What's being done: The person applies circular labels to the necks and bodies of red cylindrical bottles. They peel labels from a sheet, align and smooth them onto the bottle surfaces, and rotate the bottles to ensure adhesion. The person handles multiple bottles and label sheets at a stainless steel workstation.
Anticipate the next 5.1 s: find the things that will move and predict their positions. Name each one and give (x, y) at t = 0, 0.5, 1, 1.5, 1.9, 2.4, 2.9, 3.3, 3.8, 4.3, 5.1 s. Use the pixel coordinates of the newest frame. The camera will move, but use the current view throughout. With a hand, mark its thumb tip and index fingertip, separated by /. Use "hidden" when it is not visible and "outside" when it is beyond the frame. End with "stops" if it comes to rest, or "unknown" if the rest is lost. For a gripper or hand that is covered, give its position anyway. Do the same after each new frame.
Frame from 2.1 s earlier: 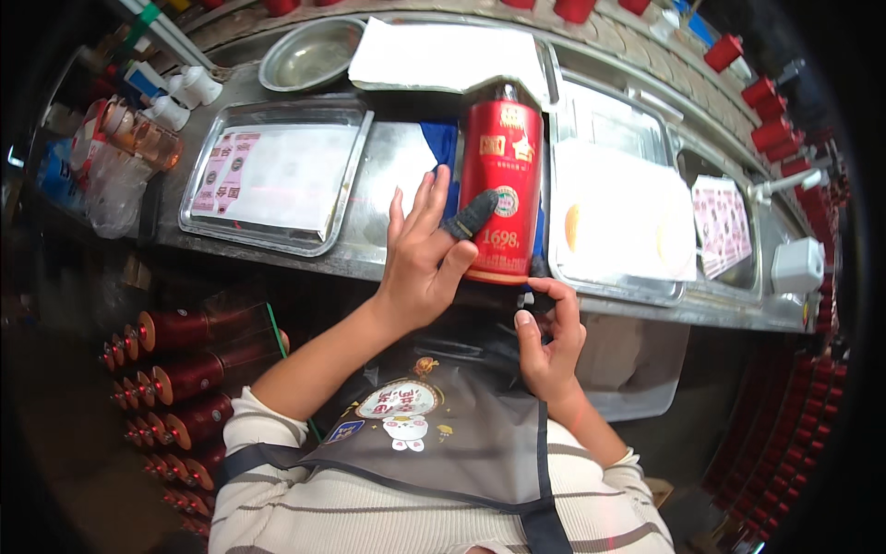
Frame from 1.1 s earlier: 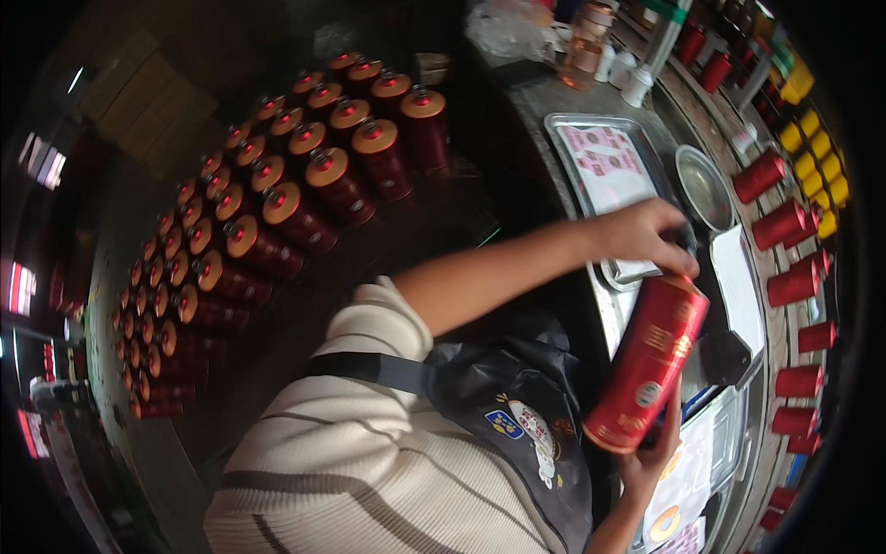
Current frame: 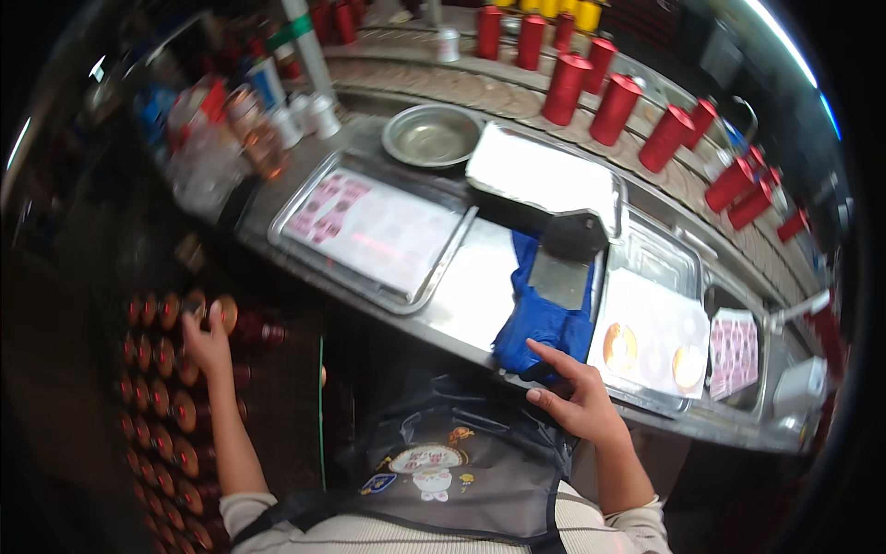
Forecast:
plain red bottle: (565, 90) (565, 90) (628, 124) (597, 267) (482, 240) (501, 254) (487, 240) stops
white cover sheet: (543, 177) (543, 177) (543, 177) (543, 177) (543, 177) (540, 168) (542, 174) (541, 166) (609, 146) (766, 386) hidden
dark blue scraper: hidden (645, 207) (650, 139) (622, 179) (577, 237) (515, 197) (566, 183) (553, 195) (655, 193) (786, 439) (708, 474)
left hand: (214, 302)/(202, 307) (525, 216)/(517, 176) (468, 244)/(460, 215) (595, 237)/(606, 197) (508, 277)/(469, 198) (502, 302)/(473, 217) (475, 148)/(450, 152) (488, 156)/(465, 148) (454, 161)/(438, 159) (410, 185)/(407, 176) (426, 159)/(416, 147)
right hand: (534, 393)/(535, 341) (631, 151)/(671, 134) (635, 103)/(663, 108) (671, 253)/(624, 162) (531, 181)/(534, 168) (471, 175)/(482, 170) (523, 159)/(526, 162) (517, 170)/(520, 174) (653, 141)/(648, 142) unknown

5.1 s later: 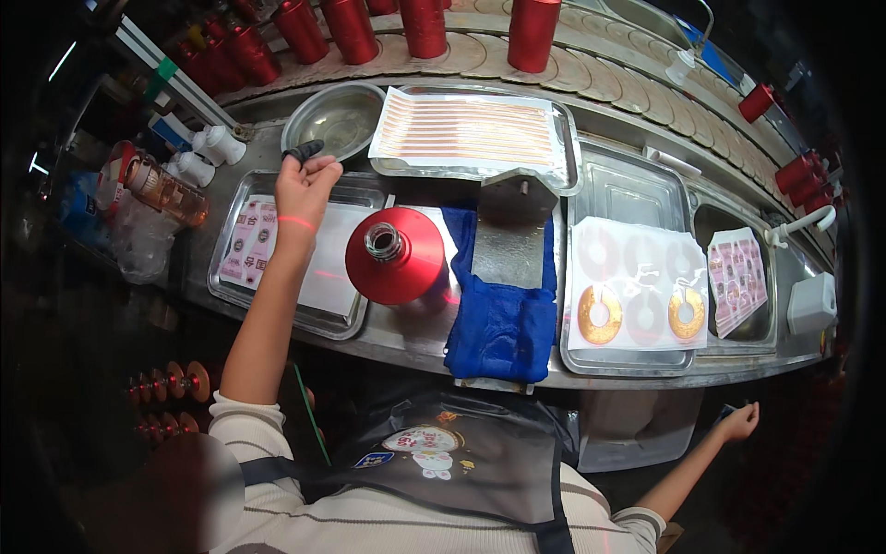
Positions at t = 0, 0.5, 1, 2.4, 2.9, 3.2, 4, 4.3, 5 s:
plain red bottle: (401, 262) (401, 262) (401, 262) (401, 262) (400, 254) (401, 274) (434, 273) (441, 262) (379, 293)
gold ring label: (598, 314) (598, 314) (598, 314) (598, 314) (598, 314) (598, 314) (634, 241) (645, 223) (419, 381)
dark blue scraper: (727, 413) (724, 391) (717, 358) (712, 365) (664, 354) (629, 385) hidden hidden hidden
left hand: (337, 165)/(325, 153) (380, 144)/(363, 144) (379, 135)/(360, 138) (364, 107)/(358, 101) (423, 310)/(361, 211) (421, 326)/(366, 234) (457, 339)/(403, 233) (458, 328)/(410, 223) (399, 371)/(382, 319)
right hand: (752, 407)/(756, 404) (758, 331)/(768, 319) (750, 319)/(760, 307) (737, 314)/(745, 301) (681, 293)/(686, 272) (619, 327)/(627, 312) (646, 232)/(655, 220) (666, 212)/(673, 215) (491, 375)/(500, 324)

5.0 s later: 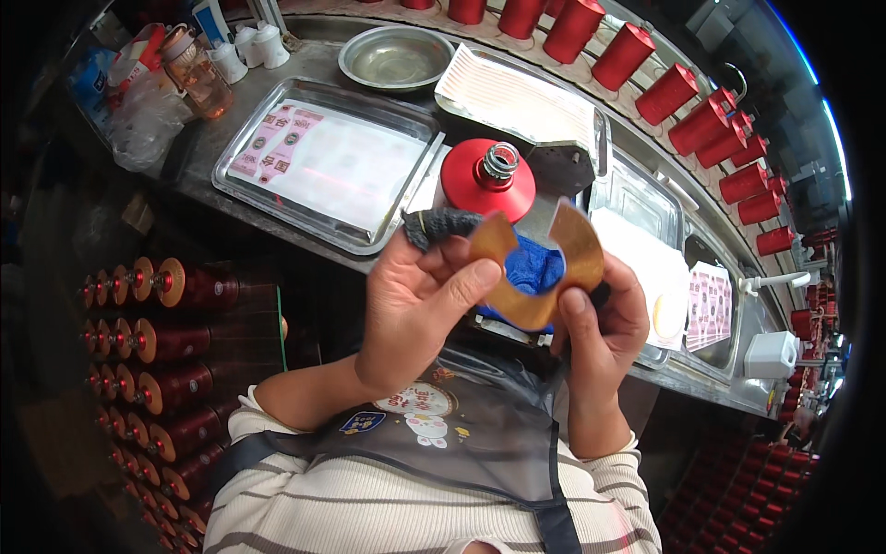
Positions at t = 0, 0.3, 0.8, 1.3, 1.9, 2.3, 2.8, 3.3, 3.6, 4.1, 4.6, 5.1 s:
gold ring label: (536, 270) (504, 186) (496, 181) (491, 177) (489, 179) (490, 180) (493, 182) stops
dark blue scraper: hidden (533, 272) (526, 293) (528, 287) (525, 287) (527, 285) (528, 288) (531, 285) (530, 285) (526, 284) (529, 291) (550, 266)
left hand: (488, 271)/(473, 218) (472, 207)/(440, 176) (479, 199)/(468, 145) (484, 227)/(475, 147) (474, 200)/(483, 151) (476, 196)/(482, 151) (479, 204)/(475, 150) (476, 201)/(474, 148) (478, 201)/(474, 148) (477, 198)/(470, 143) (470, 225)/(463, 182) (521, 261)/(502, 255)
right hand: (569, 291)/(581, 248) (542, 190)/(568, 146) (527, 210)/(558, 154) (516, 214)/(556, 149) (506, 218)/(558, 150) (512, 213)/(555, 151) (523, 211)/(554, 150) (523, 210)/(549, 150) (523, 210)/(546, 151) (518, 207)/(544, 147) (507, 216)/(547, 146) (525, 177)/(527, 130)

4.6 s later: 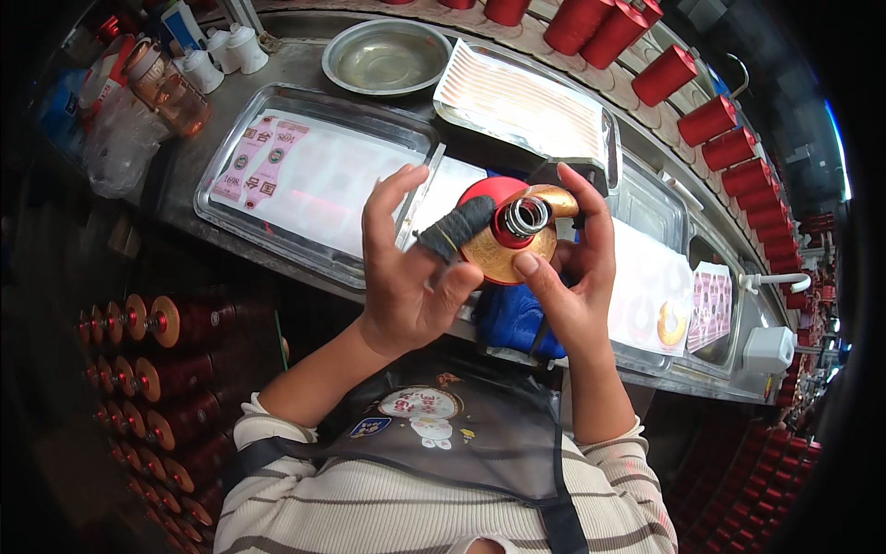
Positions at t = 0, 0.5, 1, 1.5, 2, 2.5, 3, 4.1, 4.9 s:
plain red bottle: (504, 233) (493, 227) (488, 230) (482, 246) (491, 250) (487, 253) (489, 251) (489, 250) (497, 251)
gold ring label: (514, 235) (507, 221) (492, 224) (485, 242) (493, 246) (487, 252) (488, 251) (488, 249) (496, 249)
dark blue scraper: (541, 335) (562, 304) (551, 289) (553, 314) (541, 345) (550, 333) (563, 339) (545, 331) (580, 302)
left hand: (480, 274)/(469, 217) (531, 297)/(511, 289) (508, 284)/(485, 178) (492, 308)/(481, 191) (500, 280)/(503, 196) (489, 285)/(501, 202) (487, 282)/(501, 200) (503, 278)/(505, 190) (499, 309)/(497, 197)
right hand: (519, 257)/(561, 171) (539, 211)/(540, 154) (523, 207)/(526, 141) (533, 240)/(542, 166) (521, 264)/(535, 207) (516, 257)/(520, 217) (523, 262)/(520, 218) (520, 244)/(520, 213) (568, 301)/(591, 247)

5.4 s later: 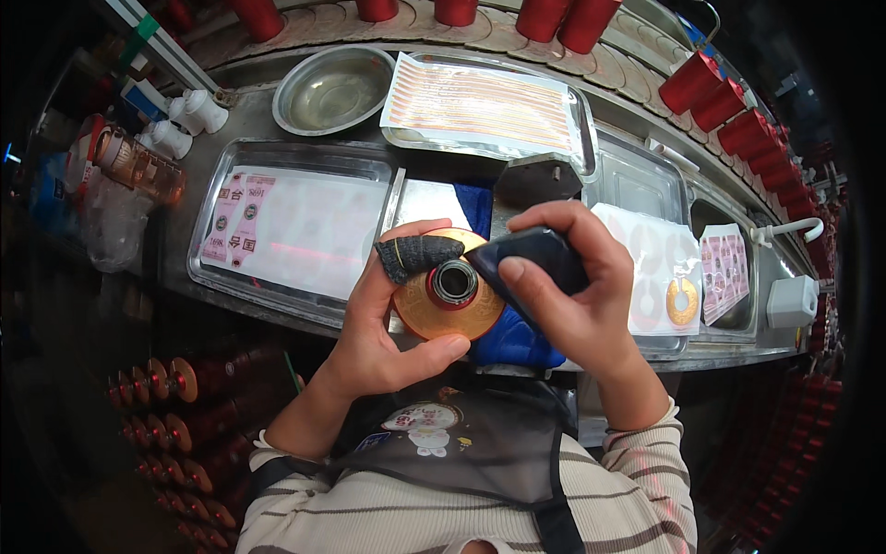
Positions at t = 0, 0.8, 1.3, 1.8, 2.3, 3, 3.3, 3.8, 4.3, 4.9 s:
plain red bottle: (447, 288) (453, 286) (457, 280) (451, 276) (462, 273) (462, 272) (446, 274) (455, 268) (462, 255) (455, 258)
gold ring label: (448, 285) (464, 276) (467, 270) (462, 267) (474, 264) (476, 264) (470, 264) (470, 257) (469, 249) (460, 253)
dark blue scraper: (526, 270) (499, 318) (466, 351) (515, 328) (495, 326) (510, 319) (513, 321) (507, 317) (439, 324) (539, 262)
left hand: (458, 346)/(445, 234) (477, 331)/(446, 246) (491, 314)/(436, 242) (496, 315)/(400, 218) (483, 330)/(427, 230) (491, 332)/(449, 228) (480, 348)/(428, 261) (491, 320)/(429, 223) (491, 302)/(433, 221) (489, 298)/(435, 222)
right hand: (515, 253)/(526, 214) (513, 335)/(491, 328) (500, 349)/(466, 346) (503, 336)/(507, 325) (488, 333)/(479, 321) (492, 329)/(493, 312) (496, 328)/(497, 316) (493, 324)/(488, 310) (453, 360)/(416, 344) (523, 249)/(538, 235)

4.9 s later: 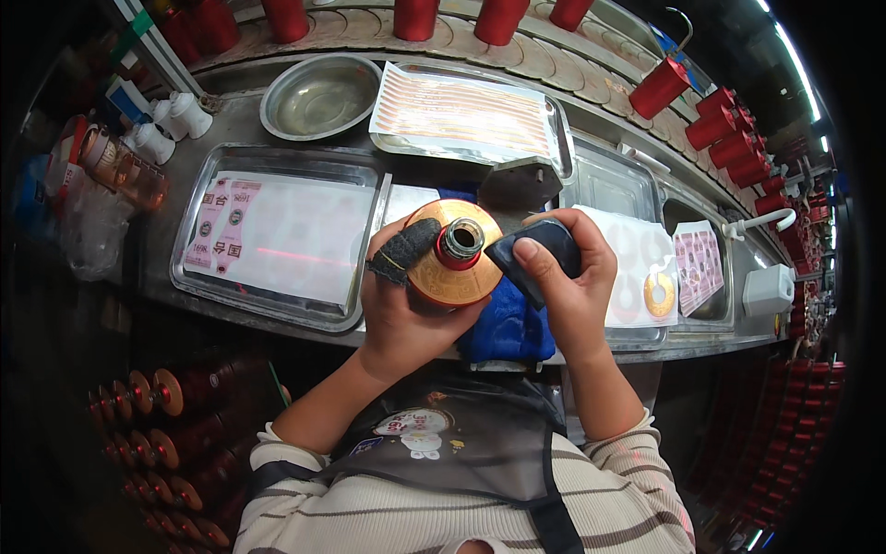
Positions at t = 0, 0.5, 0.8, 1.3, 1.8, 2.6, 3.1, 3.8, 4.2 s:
plain red bottle: (450, 256) (447, 278) (458, 281) (457, 278) (451, 275) (508, 286) (521, 275) (528, 276) (535, 276)
gold ring label: (454, 252) (453, 275) (468, 276) (467, 277) (458, 271) (516, 175) (529, 197) hidden hidden
dark blue scraper: (532, 256) (553, 239) (536, 240) (435, 164) (535, 222) (589, 342) (564, 329) (572, 338) (574, 351)
left hand: (482, 295)/(432, 221) (447, 355)/(411, 222) (479, 334)/(444, 239) (442, 342)/(451, 233) (458, 336)/(425, 216) (551, 261)/(488, 188) (558, 236)/(503, 219) (295, 234)/(273, 227) (310, 216)/(288, 207)
right hand: (517, 245)/(529, 232) (540, 223)/(547, 208) (511, 239)/(522, 218) (424, 196)/(427, 167) (520, 225)/(525, 207) (580, 309)/(581, 311) (539, 324)/(551, 265) (567, 317)/(573, 268) (567, 313)/(571, 270)

